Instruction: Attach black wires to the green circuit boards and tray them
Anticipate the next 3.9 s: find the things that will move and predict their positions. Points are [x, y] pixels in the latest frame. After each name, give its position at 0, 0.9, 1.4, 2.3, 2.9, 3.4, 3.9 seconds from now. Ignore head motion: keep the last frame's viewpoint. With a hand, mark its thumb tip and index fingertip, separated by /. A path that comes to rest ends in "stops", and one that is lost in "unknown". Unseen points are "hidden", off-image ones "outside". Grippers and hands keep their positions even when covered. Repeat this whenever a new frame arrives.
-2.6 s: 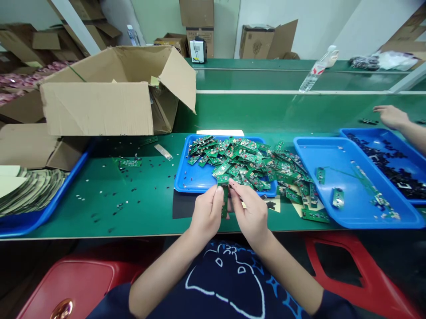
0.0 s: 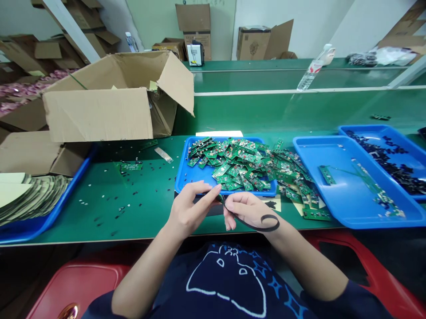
small green circuit board: [219, 198] [219, 191] [221, 192] [224, 200] [223, 209] [221, 199] [224, 200]
thin black flexible strip: [261, 227] [265, 240] [264, 227] [251, 231] hidden hidden [248, 182]
left hand: [213, 199]/[221, 188] [212, 191]/[220, 185] [221, 200]/[223, 183] [224, 203]/[224, 185] [223, 211]/[229, 204] [222, 208]/[224, 192] [225, 207]/[229, 192]
right hand: [226, 203]/[226, 217] [229, 200]/[225, 181] [227, 199]/[233, 209] [226, 197]/[225, 183] [234, 191]/[230, 194] [242, 194]/[241, 186] [234, 201]/[230, 205]

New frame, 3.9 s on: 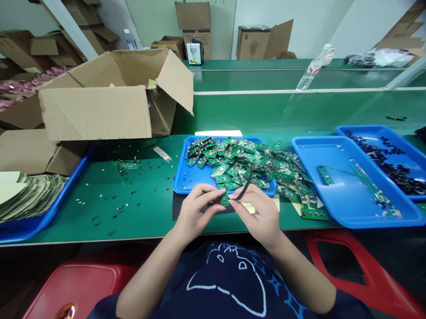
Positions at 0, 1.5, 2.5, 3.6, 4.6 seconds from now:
small green circuit board: [223, 199] [211, 189] [322, 179] [316, 178] [316, 178]
small green circuit board: hidden hidden hidden [218, 160] [206, 173]
thin black flexible strip: [247, 182] [238, 220] [328, 160] [233, 139] [222, 158]
left hand: [224, 206]/[228, 192] [211, 196]/[216, 185] [205, 148]/[206, 146] [217, 159]/[217, 154] [218, 168]/[214, 157]
right hand: [234, 201]/[230, 204] [232, 196]/[228, 194] [324, 174]/[342, 157] [226, 164]/[234, 148] [224, 170]/[219, 153]

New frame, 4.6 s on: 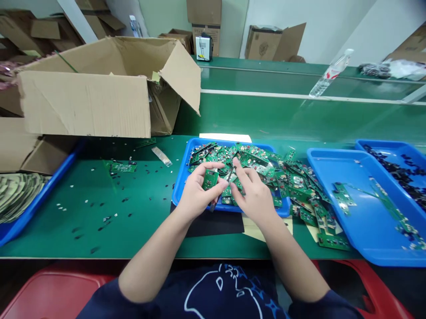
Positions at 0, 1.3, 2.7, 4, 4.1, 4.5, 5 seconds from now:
small green circuit board: [213, 188] [222, 196] [228, 182] [230, 180] stops
thin black flexible strip: [232, 169] hidden hidden [253, 212] [253, 208] [247, 206] [238, 179]
left hand: [228, 184]/[224, 168] [228, 187]/[239, 185] [233, 184]/[235, 202] [226, 186]/[232, 173] [227, 187]/[232, 173] [232, 192]/[235, 175] [233, 191]/[238, 175]
right hand: [234, 183]/[230, 163] [233, 188]/[234, 196] [245, 179]/[243, 166] [234, 190]/[235, 201] [234, 190]/[235, 203] [234, 188]/[234, 191] [235, 184]/[235, 184]

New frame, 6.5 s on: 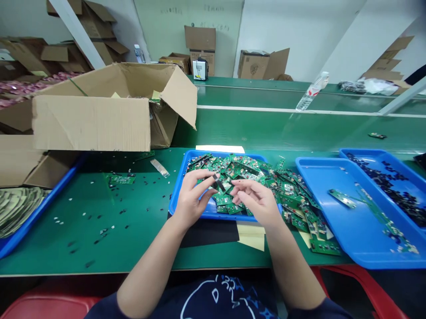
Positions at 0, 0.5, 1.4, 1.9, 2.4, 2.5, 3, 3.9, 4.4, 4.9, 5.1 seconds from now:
small green circuit board: [217, 183] [224, 187] [226, 187] [286, 190] [324, 202] [333, 205] [333, 205] [333, 205] [333, 205] [333, 205] hidden
small green circuit board: hidden hidden hidden hidden [189, 164] [201, 175] [221, 182] [218, 190] [218, 191] [216, 192] [220, 192]
thin black flexible strip: [227, 186] [245, 208] [241, 170] [291, 157] [329, 167] [290, 154] [236, 164] [228, 178] [226, 180] [226, 184] [240, 177]
left hand: [216, 189]/[222, 177] [221, 195]/[229, 184] [225, 193]/[226, 182] [204, 177]/[205, 168] [186, 168]/[187, 165] [199, 173]/[198, 170] [221, 187]/[215, 167] [226, 193]/[218, 188] [223, 192]/[214, 191] [226, 193]/[220, 189] [221, 187]/[224, 183]
right hand: [239, 193]/[231, 185] [228, 197]/[230, 207] [240, 188]/[240, 170] [284, 182]/[296, 161] [308, 179]/[335, 166] [278, 179]/[300, 157] [225, 186]/[240, 165] [231, 189]/[222, 184] [226, 191]/[223, 179] [228, 190]/[227, 192] [241, 183]/[239, 184]

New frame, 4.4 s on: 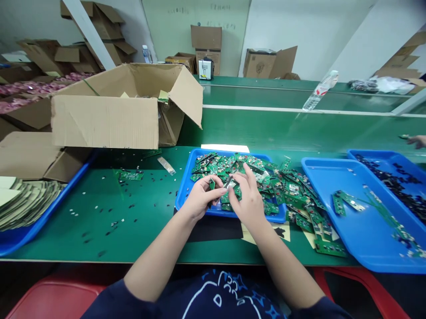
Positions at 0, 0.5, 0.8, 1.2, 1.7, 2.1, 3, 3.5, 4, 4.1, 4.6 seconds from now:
small green circuit board: [223, 189] [221, 189] [225, 190] [225, 195] [225, 199] [226, 194] [225, 200] [232, 189] [230, 183] [230, 185] [230, 187]
thin black flexible strip: [231, 178] [232, 181] [245, 175] hidden hidden hidden hidden hidden [233, 185] [236, 192] [238, 201]
left hand: [228, 190]/[220, 188] [232, 191]/[225, 186] [226, 184]/[229, 181] [227, 190]/[227, 198] [226, 191]/[225, 201] [228, 189]/[221, 200] [233, 189]/[232, 209] [233, 193]/[239, 181] [226, 188]/[229, 174] [227, 190]/[232, 177] [230, 195]/[234, 181]
right hand: [231, 188]/[228, 177] [233, 188]/[232, 189] [246, 181]/[244, 182] [233, 195]/[232, 199] [233, 195]/[231, 200] [233, 194]/[233, 199] [239, 185]/[233, 182] [238, 187]/[236, 189] [239, 187]/[233, 185] [239, 186]/[234, 194] [230, 194]/[236, 203]

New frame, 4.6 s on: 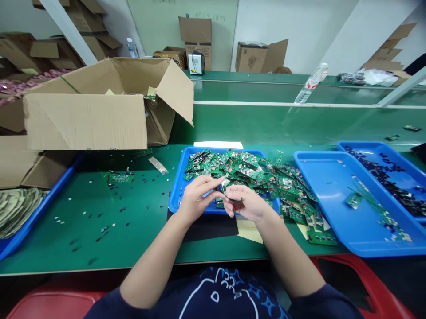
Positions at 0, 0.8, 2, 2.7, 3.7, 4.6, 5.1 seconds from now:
small green circuit board: [223, 185] [221, 185] [227, 187] [224, 183] [222, 190] [334, 195] [338, 195]
thin black flexible strip: [232, 199] [225, 186] [231, 180] [225, 187] hidden hidden hidden
left hand: [223, 193]/[227, 179] [223, 190]/[221, 179] [226, 194]/[230, 183] [221, 190]/[226, 180] [226, 189]/[225, 184] [241, 203]/[245, 200] [265, 237]/[271, 222]
right hand: [223, 193]/[230, 201] [225, 186]/[226, 185] [234, 187]/[231, 191] [227, 190]/[231, 196] [232, 186]/[235, 180] [344, 196]/[362, 191] [277, 228]/[273, 225]

